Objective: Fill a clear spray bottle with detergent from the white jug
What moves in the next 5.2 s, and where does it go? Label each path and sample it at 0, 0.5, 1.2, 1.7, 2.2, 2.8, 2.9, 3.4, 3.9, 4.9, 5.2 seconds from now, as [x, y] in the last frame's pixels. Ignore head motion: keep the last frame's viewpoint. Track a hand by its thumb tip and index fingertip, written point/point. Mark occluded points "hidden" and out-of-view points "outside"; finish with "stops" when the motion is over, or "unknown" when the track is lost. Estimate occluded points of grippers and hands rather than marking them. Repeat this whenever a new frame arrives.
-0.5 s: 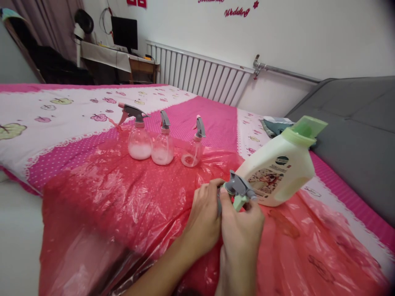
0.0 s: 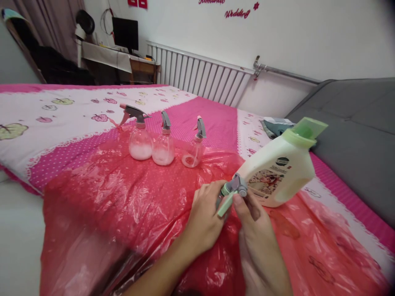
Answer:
green translucent spray bottle with grey trigger head: [226, 196] [227, 195] [226, 200] [226, 199] [223, 197] [224, 196] [224, 195] [225, 197] [239, 204] [250, 210] [250, 209]
left hand: [231, 195]/[234, 192] [230, 193]/[236, 192] [228, 193]/[227, 188] [228, 190]/[230, 187] [231, 204]/[233, 189] [229, 208]/[228, 190] [228, 208]/[228, 190] [231, 207]/[228, 185] [244, 228]/[229, 181] [251, 233]/[245, 197] [252, 226]/[239, 193]
right hand: [232, 191]/[233, 181] [230, 191]/[231, 182] [229, 192]/[230, 187] [232, 190]/[232, 182] [232, 192]/[230, 186] [225, 189]/[230, 184] [225, 188]/[230, 184] [224, 188]/[229, 185] [248, 189]/[254, 186] [266, 196]/[269, 191] [263, 195]/[269, 191]

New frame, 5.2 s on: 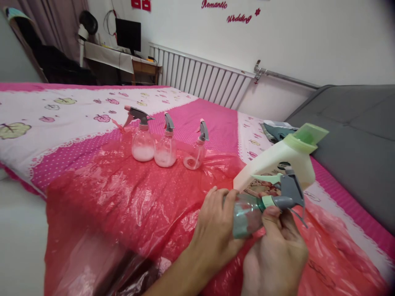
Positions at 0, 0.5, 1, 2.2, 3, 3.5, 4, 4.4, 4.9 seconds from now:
green translucent spray bottle with grey trigger head: [253, 212] [244, 210] [253, 213] [257, 216] [253, 220] [250, 216] [251, 220] [248, 225] [248, 223]
left hand: [254, 229]/[242, 196] [255, 249]/[239, 196] [252, 232]/[245, 196] [227, 203]/[225, 185] [212, 191]/[222, 196] [201, 181]/[212, 191] stops
right hand: [266, 198]/[272, 194] [261, 198]/[257, 184] [268, 199]/[268, 193] [277, 199]/[270, 192] [269, 200]/[268, 194] [270, 198]/[267, 191] [280, 199]/[269, 193] [270, 198]/[266, 194] [267, 197]/[266, 192]

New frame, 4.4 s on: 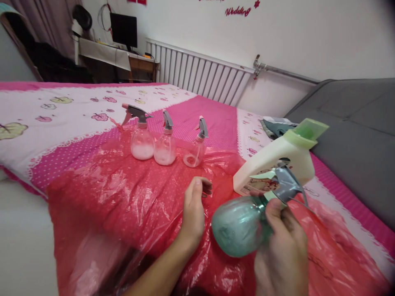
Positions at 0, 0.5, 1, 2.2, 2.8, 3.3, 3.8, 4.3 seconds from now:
green translucent spray bottle with grey trigger head: [248, 220] [248, 218] [253, 217] [255, 221] [257, 221] [254, 222] [251, 234] [252, 234]
left hand: [199, 178]/[211, 187] [200, 178]/[209, 186] [200, 178]/[209, 187] [204, 180]/[210, 186] [192, 176]/[200, 179] [183, 171]/[207, 169] [186, 169]/[216, 163] [189, 171]/[218, 167]
right hand: [270, 194]/[266, 190] [267, 193]/[265, 188] [269, 194]/[271, 188] [272, 199]/[278, 194] [274, 197]/[274, 193] [271, 195]/[272, 192] [265, 200]/[261, 191] [262, 205]/[254, 193]

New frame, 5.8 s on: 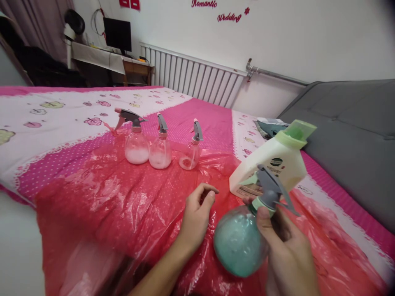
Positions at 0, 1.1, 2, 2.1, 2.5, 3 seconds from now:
green translucent spray bottle with grey trigger head: [246, 232] [246, 224] stops
left hand: [216, 191]/[220, 195] [223, 197]/[229, 204] [225, 198]/[233, 205] [225, 199]/[232, 205] [227, 201]/[233, 205] [223, 197]/[232, 206]
right hand: [258, 202]/[255, 195] [256, 205]/[257, 195] [245, 205]/[244, 194] [245, 205]/[244, 195] [248, 204]/[248, 195] [252, 205]/[252, 194]

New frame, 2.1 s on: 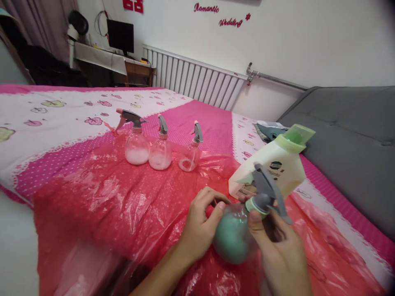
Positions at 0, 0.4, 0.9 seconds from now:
right hand: [244, 208]/[243, 198] [247, 207]/[248, 198] [252, 208]/[251, 197]

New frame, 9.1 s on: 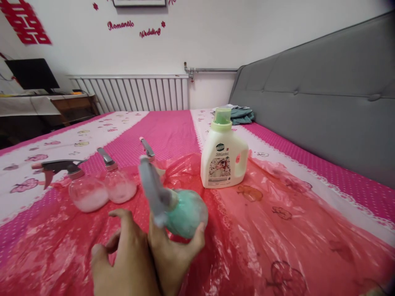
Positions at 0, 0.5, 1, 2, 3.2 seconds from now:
green translucent spray bottle with grey trigger head: hidden hidden [159, 203] [197, 206] [208, 206]

